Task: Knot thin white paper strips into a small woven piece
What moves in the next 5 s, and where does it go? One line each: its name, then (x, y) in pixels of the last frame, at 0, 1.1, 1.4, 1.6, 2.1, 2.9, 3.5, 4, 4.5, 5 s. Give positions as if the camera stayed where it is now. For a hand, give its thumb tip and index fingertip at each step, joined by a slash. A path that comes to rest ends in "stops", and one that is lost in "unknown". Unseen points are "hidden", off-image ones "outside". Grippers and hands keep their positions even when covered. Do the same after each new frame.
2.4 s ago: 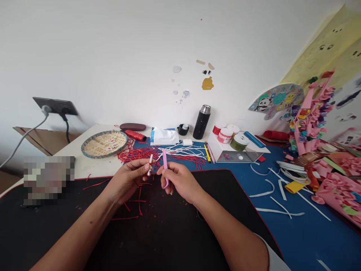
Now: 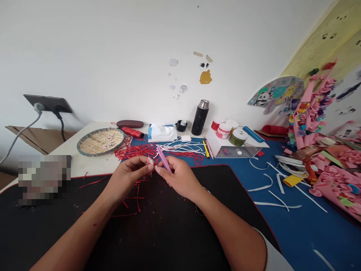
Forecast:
left hand: (155, 165)/(152, 164) (157, 170)/(156, 171) (157, 170)/(156, 171) (156, 165)/(152, 167) (157, 166)/(153, 168) (159, 170)/(156, 171) (155, 164)/(151, 166) (153, 163)/(152, 164) (156, 168)/(152, 166) (151, 161)/(149, 161)
right hand: (156, 168)/(158, 170) (159, 172)/(168, 175) (160, 172)/(166, 175) (159, 166)/(158, 169) (158, 168)/(158, 169) (159, 170)/(160, 173) (156, 169)/(164, 175) (157, 166)/(159, 172) (158, 168)/(160, 173) (161, 162)/(159, 163)

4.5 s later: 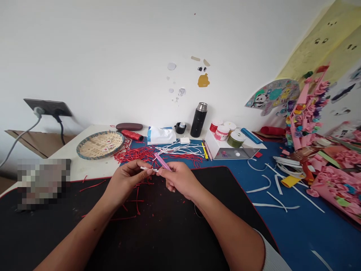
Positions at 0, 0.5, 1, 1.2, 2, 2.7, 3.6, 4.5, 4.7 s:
small knotted white paper strip piece: (150, 169) (145, 163) (151, 167) (156, 171) (153, 178) (151, 177) (153, 162) (146, 162) (146, 162)
left hand: (154, 171)/(151, 169) (150, 164)/(148, 164) (153, 167)/(152, 168) (158, 171)/(156, 172) (158, 174)/(157, 177) (155, 173)/(156, 174) (151, 169)/(154, 162) (148, 163)/(149, 165) (149, 164)/(149, 169)
right hand: (157, 170)/(158, 176) (160, 165)/(158, 166) (160, 166)/(160, 168) (161, 164)/(161, 168) (161, 170)/(160, 169) (161, 162)/(159, 166) (159, 168)/(164, 175) (161, 159)/(153, 174) (160, 161)/(158, 180)

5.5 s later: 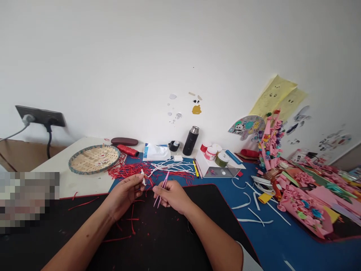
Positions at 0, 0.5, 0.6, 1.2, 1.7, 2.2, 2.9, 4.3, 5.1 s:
pink tweezers: (162, 190) (157, 191) (161, 188) (164, 182) (162, 184) (165, 182) (163, 184) (162, 187) (163, 184)
small knotted white paper strip piece: (143, 177) (141, 176) (145, 177) (148, 181) (148, 181) (147, 180) (148, 181) (148, 183) (151, 187)
left hand: (145, 175)/(144, 178) (145, 175)/(143, 179) (146, 176)/(146, 180) (150, 182)/(149, 181) (150, 181)/(149, 181) (149, 180)/(148, 180) (150, 181)/(149, 183) (150, 182)/(150, 183) (155, 188)/(153, 189)
right hand: (153, 186)/(154, 197) (148, 199)/(145, 195) (150, 192)/(148, 194) (154, 186)/(150, 185) (151, 190)/(148, 189) (156, 184)/(152, 188) (154, 187)/(150, 188) (153, 190)/(149, 191) (154, 189)/(154, 197)

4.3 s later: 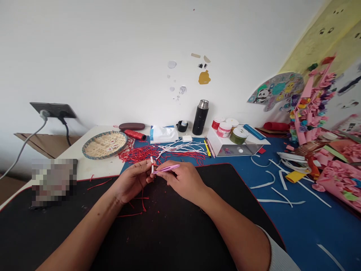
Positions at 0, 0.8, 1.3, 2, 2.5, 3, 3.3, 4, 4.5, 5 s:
pink tweezers: (166, 169) (168, 166) (167, 168) (164, 169) (160, 168) (158, 171) (164, 184) (166, 190) (165, 192) (166, 188)
small knotted white paper strip piece: (152, 166) (155, 169) (156, 172) (155, 169) (150, 163) (149, 162) (150, 161) (151, 164) stops
left hand: (154, 164)/(155, 166) (159, 171)/(158, 171) (158, 174)/(158, 173) (159, 177)/(156, 172) (154, 171)/(151, 166) (152, 168)/(150, 165) (154, 167)/(151, 165) (155, 171)/(153, 167) (157, 173)/(154, 174) (158, 172)/(156, 174)
right hand: (157, 172)/(153, 173) (158, 171)/(160, 179) (157, 170)/(166, 176) (158, 168)/(164, 181) (159, 172)/(158, 163) (157, 174)/(158, 180) (158, 175)/(161, 185) (157, 177)/(158, 186) (157, 174)/(161, 187) (156, 170)/(161, 186)

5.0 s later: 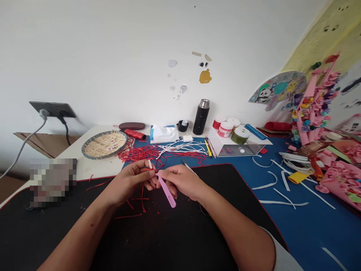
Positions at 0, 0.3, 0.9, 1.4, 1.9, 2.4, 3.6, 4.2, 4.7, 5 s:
pink tweezers: (166, 189) (162, 181) (162, 173) (164, 170) stops
small knotted white paper strip piece: (151, 166) (147, 162) (147, 163) (150, 163) (151, 165) (152, 166) (156, 175) stops
left hand: (158, 172)/(156, 174) (154, 168)/(152, 168) (153, 167)/(151, 165) (155, 167)/(152, 166) (155, 166)/(153, 169) (155, 169)/(153, 170) (158, 177)/(158, 177) (159, 183)/(158, 179) (159, 182)/(158, 179) (160, 180)/(159, 178)
right hand: (156, 171)/(161, 187) (158, 171)/(159, 179) (156, 176)/(156, 167) (161, 172)/(157, 170) (159, 171)/(156, 172) (159, 171)/(158, 174) (161, 167)/(176, 174) (161, 167)/(176, 176) (160, 166)/(173, 176) (160, 165)/(170, 176)

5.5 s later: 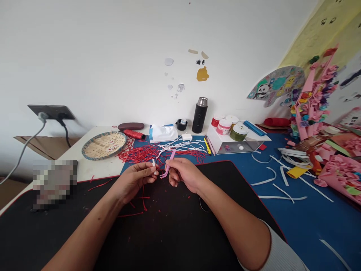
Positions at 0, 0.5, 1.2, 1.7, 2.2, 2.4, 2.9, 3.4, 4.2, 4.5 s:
right hand: (165, 160)/(169, 170) (163, 161)/(170, 171) (162, 163)/(168, 173) (163, 165)/(167, 175) (161, 164)/(167, 174) (164, 159)/(167, 168) (165, 158)/(164, 161) (164, 161)/(168, 168) (159, 171)/(161, 172) (160, 172)/(161, 172)

